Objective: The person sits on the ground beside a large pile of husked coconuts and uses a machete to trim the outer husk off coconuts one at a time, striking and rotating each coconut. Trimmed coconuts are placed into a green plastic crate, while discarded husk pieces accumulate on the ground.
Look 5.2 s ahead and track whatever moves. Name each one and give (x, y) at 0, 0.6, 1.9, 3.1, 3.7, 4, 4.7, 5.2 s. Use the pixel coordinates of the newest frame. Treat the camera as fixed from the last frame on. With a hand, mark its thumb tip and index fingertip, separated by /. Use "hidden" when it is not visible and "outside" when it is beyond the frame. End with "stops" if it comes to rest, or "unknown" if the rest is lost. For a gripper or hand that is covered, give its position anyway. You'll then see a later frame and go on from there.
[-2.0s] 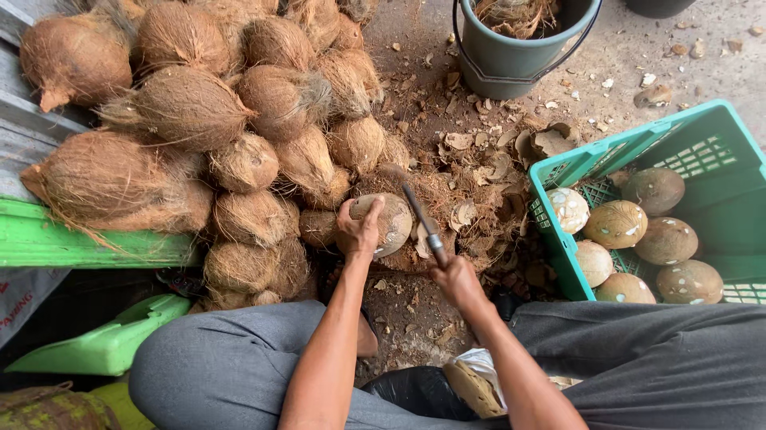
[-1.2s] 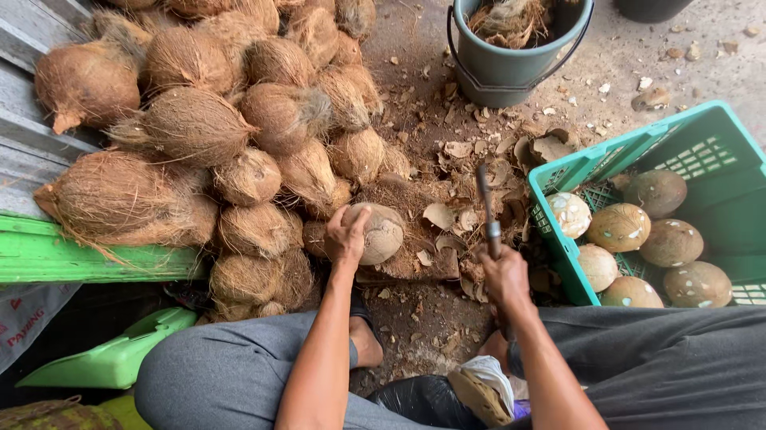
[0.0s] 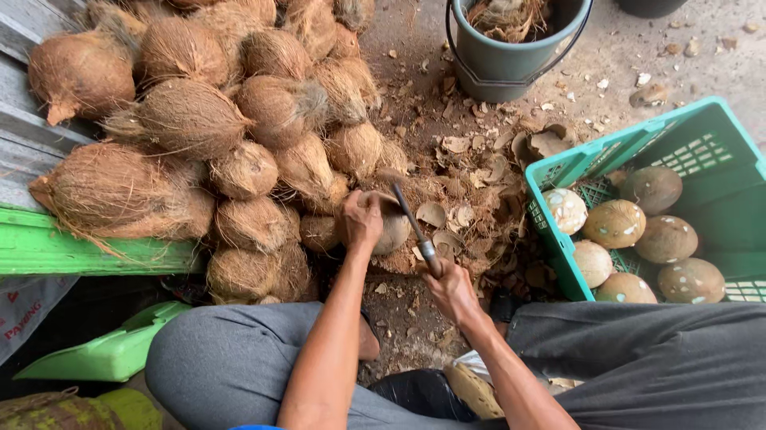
machete with wooden handle: (426, 247) (451, 237) (437, 244) (441, 239) (449, 246) (437, 247) stops
right hand: (424, 273)/(421, 281) (436, 262)/(437, 268) (426, 262)/(435, 280) (430, 260)/(439, 276) (426, 258)/(433, 279) (426, 265)/(437, 285) (428, 268)/(446, 287) (432, 275)/(439, 280)

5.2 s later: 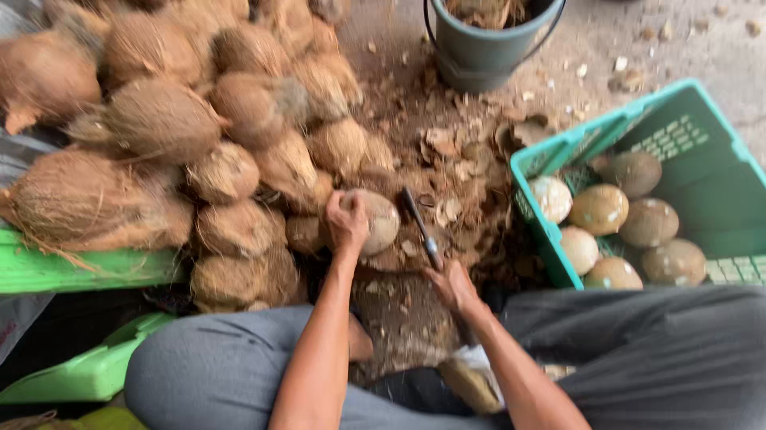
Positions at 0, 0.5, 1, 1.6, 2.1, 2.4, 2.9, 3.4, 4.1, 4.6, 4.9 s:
machete with wooden handle: (430, 245) (430, 235) (417, 245) (410, 249) (414, 250) (423, 240) (429, 243) (427, 246) (419, 244) stops
left hand: (357, 191)/(353, 202) (338, 200)/(333, 199) (350, 193)/(349, 201) (347, 195)/(350, 210) (359, 202)/(329, 202) (369, 205)/(341, 195) (391, 209)/(354, 191) (364, 209)/(338, 199) (359, 191)/(347, 193) (365, 189)/(355, 189) (365, 186)/(359, 192)
right hand: (423, 269)/(430, 274) (419, 260)/(429, 274) (411, 264)/(412, 266) (406, 267)/(417, 285) (408, 278)/(416, 291) (410, 262)/(425, 274) (419, 262)/(430, 280) (418, 269)/(425, 280) (411, 264)/(421, 279) (417, 263)/(415, 274) (415, 261)/(408, 272)

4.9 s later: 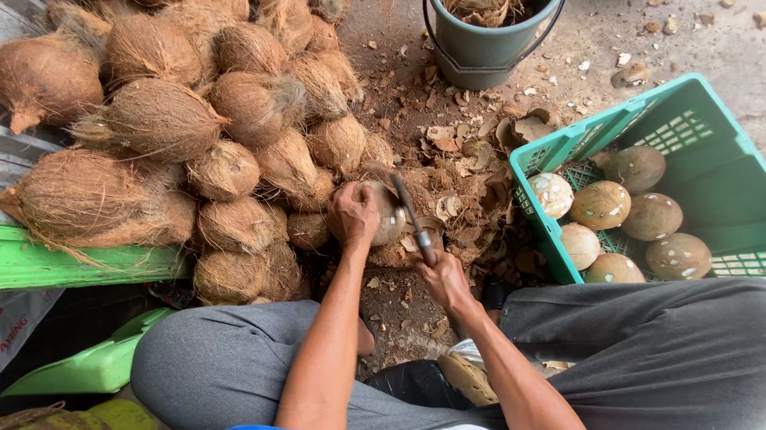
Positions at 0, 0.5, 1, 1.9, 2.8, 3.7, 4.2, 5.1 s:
round pale brown coconut: (373, 214) (367, 213) (366, 215) (370, 219) (371, 220) (365, 223) (360, 221) (354, 218)
machete with wooden handle: (423, 239) (430, 236) (414, 242) (423, 239) (429, 243) (415, 251) (428, 230) (439, 232)
left hand: (366, 184)/(361, 190) (352, 184)/(353, 195) (346, 190)/(351, 205) (361, 189)/(352, 190) (359, 193)/(358, 201) (355, 202)/(339, 213) (348, 197)/(336, 204) (339, 198)/(315, 213)
right hand: (416, 259)/(409, 269) (420, 253)/(431, 264) (410, 262)/(408, 266) (423, 265)/(422, 269) (418, 266)/(419, 277) (410, 256)/(419, 271) (417, 252)/(431, 267) (447, 252)/(448, 256)

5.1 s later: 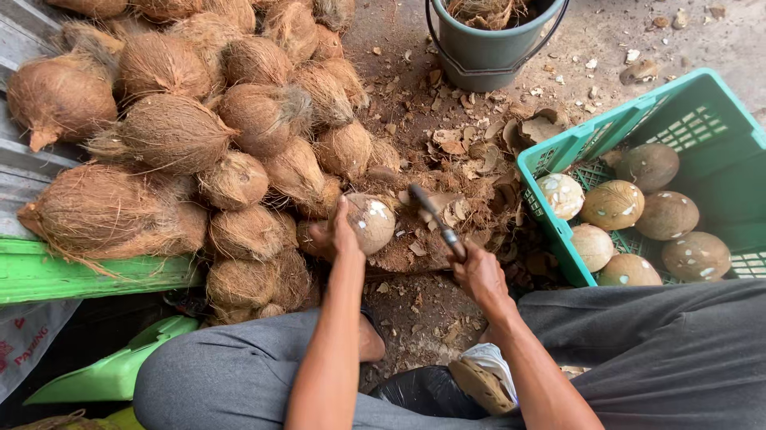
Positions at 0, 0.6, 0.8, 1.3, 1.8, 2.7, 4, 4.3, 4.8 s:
machete with wooden handle: (448, 235) (421, 244) (442, 225) (425, 244) (428, 242) (440, 228) (424, 246) (431, 234) (435, 238)
left hand: (347, 204)/(324, 220) (353, 192)/(351, 201) (353, 194)/(352, 205) (350, 195)/(350, 205) (350, 194)/(354, 209) (357, 198)/(356, 207) (351, 210)/(346, 220) (349, 208)/(342, 217) (353, 203)/(326, 213)
right hand: (457, 255)/(458, 260) (413, 266)/(429, 279) (422, 251)/(430, 267) (410, 251)/(419, 270) (420, 256)/(421, 264) (430, 258)/(442, 269) (423, 258)/(429, 276) (426, 258)/(435, 274) (440, 266)/(439, 268)

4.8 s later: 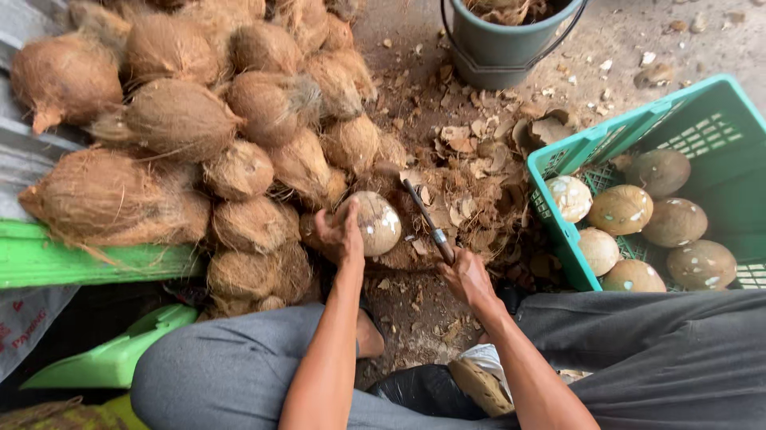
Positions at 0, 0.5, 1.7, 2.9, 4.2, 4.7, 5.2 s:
machete with wooden handle: (438, 235) (457, 219) (417, 235) (431, 230) (423, 241) (425, 243) (414, 249)
left hand: (357, 198)/(330, 207) (360, 209)/(341, 200) (358, 194)/(350, 203) (349, 196)/(348, 206) (352, 190)/(349, 204) (356, 197)/(350, 210) (357, 209)/(317, 218)
right hand: (442, 264)/(441, 266) (439, 243)/(455, 261) (410, 254)/(413, 267) (425, 254)/(432, 269) (422, 265)/(430, 279) (422, 274)/(430, 283) (410, 276)/(425, 288)

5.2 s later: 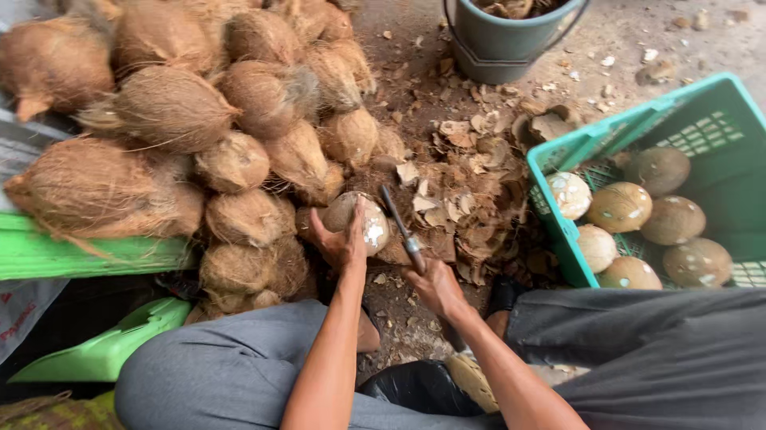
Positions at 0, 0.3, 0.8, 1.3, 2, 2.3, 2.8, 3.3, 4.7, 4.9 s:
round pale brown coconut: (357, 225) (365, 224) (367, 219) (368, 217) (359, 221) (361, 221) (371, 216) (372, 217) (371, 220) (368, 223)
machete with wooden handle: (410, 244) (429, 231) (427, 235) (432, 223) (412, 243) (423, 242) (418, 235) (418, 231) (420, 237) (422, 235)
left hand: (354, 203)/(313, 211) (358, 198)/(338, 200) (346, 189)/(351, 207) (344, 190)/(350, 202) (335, 195)/(336, 206) (339, 191)/(343, 207) (354, 185)/(343, 198) (365, 191)/(345, 194) (358, 193)/(351, 201) (355, 197)/(347, 201)
right hand: (406, 271)/(421, 283) (418, 256)/(428, 269) (423, 256)/(424, 268) (427, 254)/(432, 262) (405, 269)/(410, 280) (421, 267)/(423, 278) (415, 256)/(419, 265) (420, 255)/(419, 265) (422, 264)/(421, 270) (417, 267)/(415, 266)

